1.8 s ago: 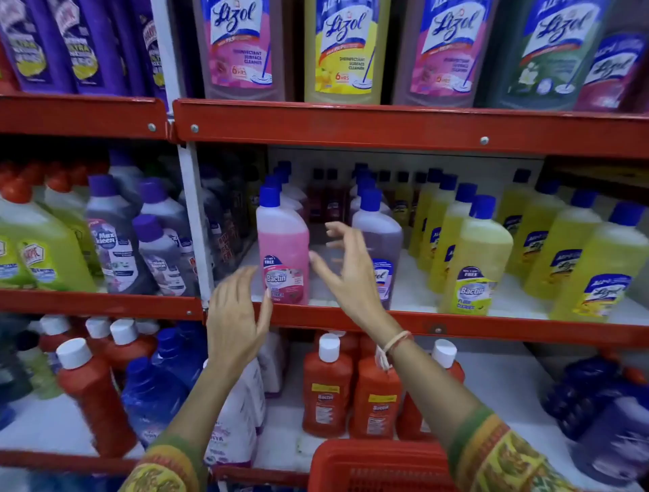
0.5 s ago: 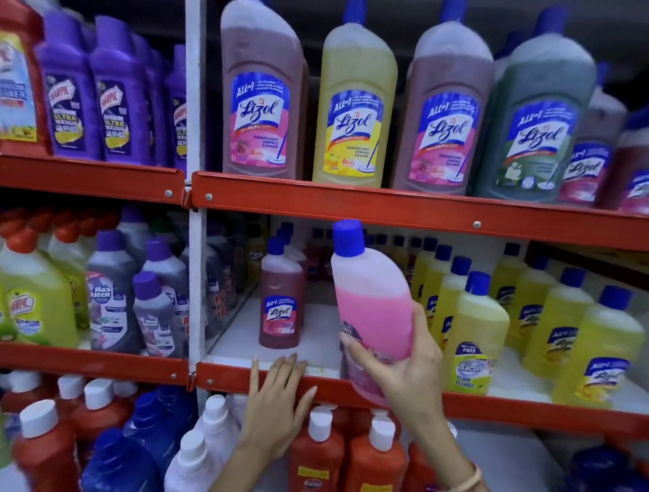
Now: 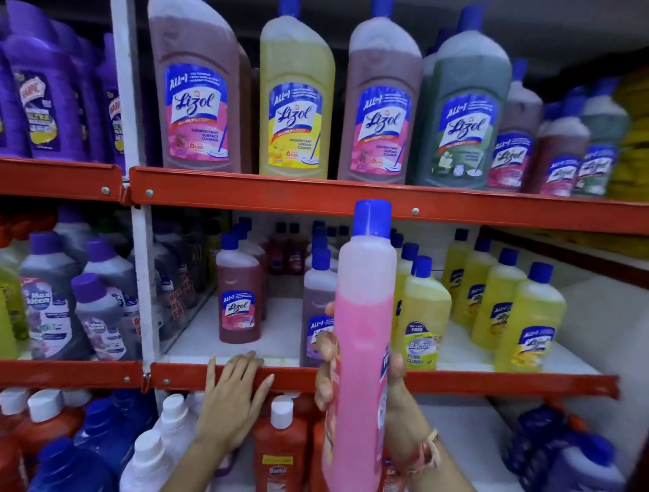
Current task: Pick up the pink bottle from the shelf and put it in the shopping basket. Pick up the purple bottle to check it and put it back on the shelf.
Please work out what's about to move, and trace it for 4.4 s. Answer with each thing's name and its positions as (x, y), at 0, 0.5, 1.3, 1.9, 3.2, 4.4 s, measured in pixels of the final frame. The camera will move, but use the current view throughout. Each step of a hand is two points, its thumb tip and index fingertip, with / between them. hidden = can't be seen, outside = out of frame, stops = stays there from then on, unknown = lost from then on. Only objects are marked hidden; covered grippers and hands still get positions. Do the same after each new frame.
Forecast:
pink floor cleaner bottle with blue cap: (341, 324) (384, 355) (381, 442) outside outside hidden
purple Lizol bottle with blue cap: (318, 309) (318, 309) (318, 309) (318, 309) (318, 309) (339, 298)
left hand: (269, 374)/(261, 372) (282, 350)/(270, 329) (390, 441)/(374, 396) outside outside (284, 383)/(274, 363)

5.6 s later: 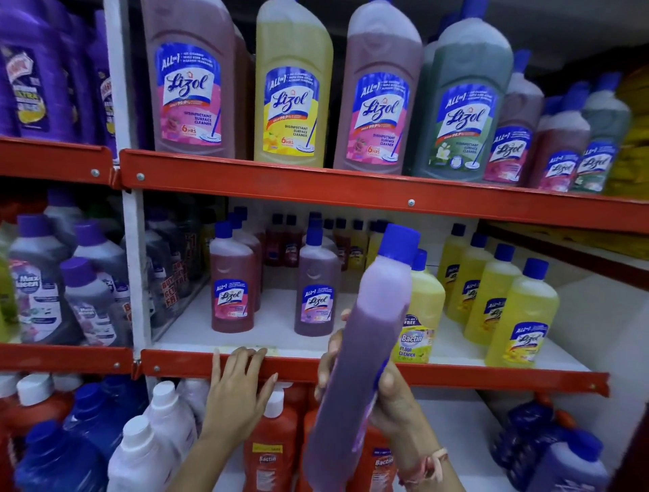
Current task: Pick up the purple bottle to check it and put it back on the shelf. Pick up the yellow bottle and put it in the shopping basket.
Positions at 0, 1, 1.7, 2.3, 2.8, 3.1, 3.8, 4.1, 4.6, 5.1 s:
purple Lizol bottle with blue cap: (360, 360) (318, 292) (319, 302) (311, 303) stops
yellow Bactol floor cleaner bottle: (420, 311) (420, 311) (420, 311) (420, 311) (420, 311) (413, 309) (528, 316) (554, 341) (629, 375) (547, 375)
left hand: (274, 367)/(263, 359) (272, 375)/(265, 356) (272, 380)/(266, 354) (295, 373)/(286, 352) (388, 377)/(377, 355) (385, 381)/(374, 356) (391, 381)/(370, 360) (392, 383)/(367, 364) (393, 384)/(365, 366) (490, 335)/(463, 298)
right hand: (359, 367)/(317, 337) (298, 323)/(312, 285) (300, 319)/(316, 298) (324, 328)/(339, 298) (431, 319)/(448, 290) (396, 337)/(407, 315) (477, 339)/(524, 317) (523, 374)/(503, 326) (614, 426)/(535, 360) (506, 418)/(487, 367)

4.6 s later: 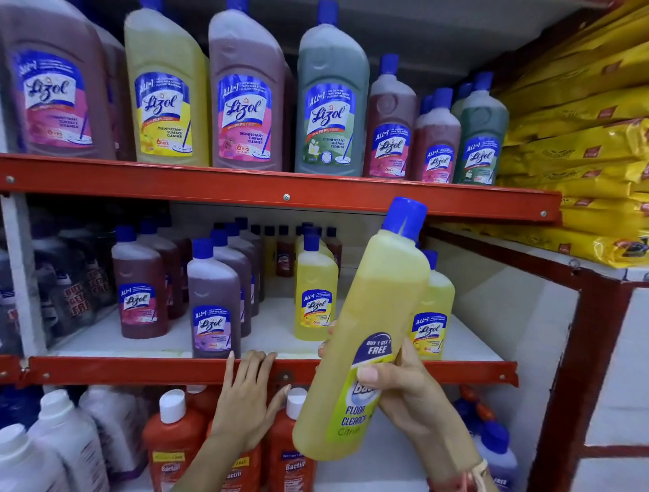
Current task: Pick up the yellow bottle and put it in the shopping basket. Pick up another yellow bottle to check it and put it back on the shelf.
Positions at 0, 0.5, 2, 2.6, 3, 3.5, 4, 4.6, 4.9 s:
yellow Bactol floor cleaner bottle: (363, 333) (345, 347) outside outside outside hidden hidden hidden hidden
yellow Lizol bottle with blue cap: (431, 308) (431, 308) (431, 308) (431, 308) (431, 308) (426, 308) (425, 309) (383, 290) (384, 299)
left hand: (283, 379)/(270, 365) (288, 310)/(303, 281) outside outside outside/(301, 474) (301, 363)/(305, 347) (301, 370)/(301, 354) (301, 376)/(298, 349) (302, 378)/(296, 350)
right hand: (361, 385)/(336, 333) (322, 395)/(326, 348) outside outside (347, 450)/(347, 431) (402, 323)/(449, 303) (404, 316)/(422, 305) (363, 304)/(410, 293) (349, 309)/(398, 292)

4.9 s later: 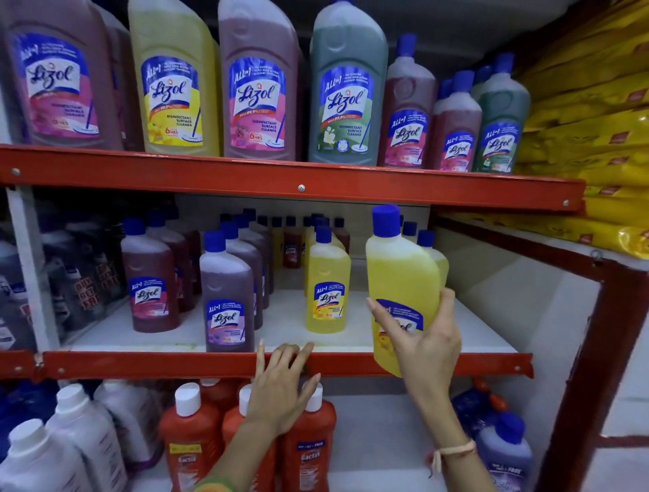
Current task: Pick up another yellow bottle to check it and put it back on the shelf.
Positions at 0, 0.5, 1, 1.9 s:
yellow Lizol bottle with blue cap: (402, 292) (404, 314) (411, 292) (441, 302)
right hand: (370, 303)/(419, 286) (411, 303)/(371, 291) (409, 318)/(394, 292) (428, 311)/(432, 295)

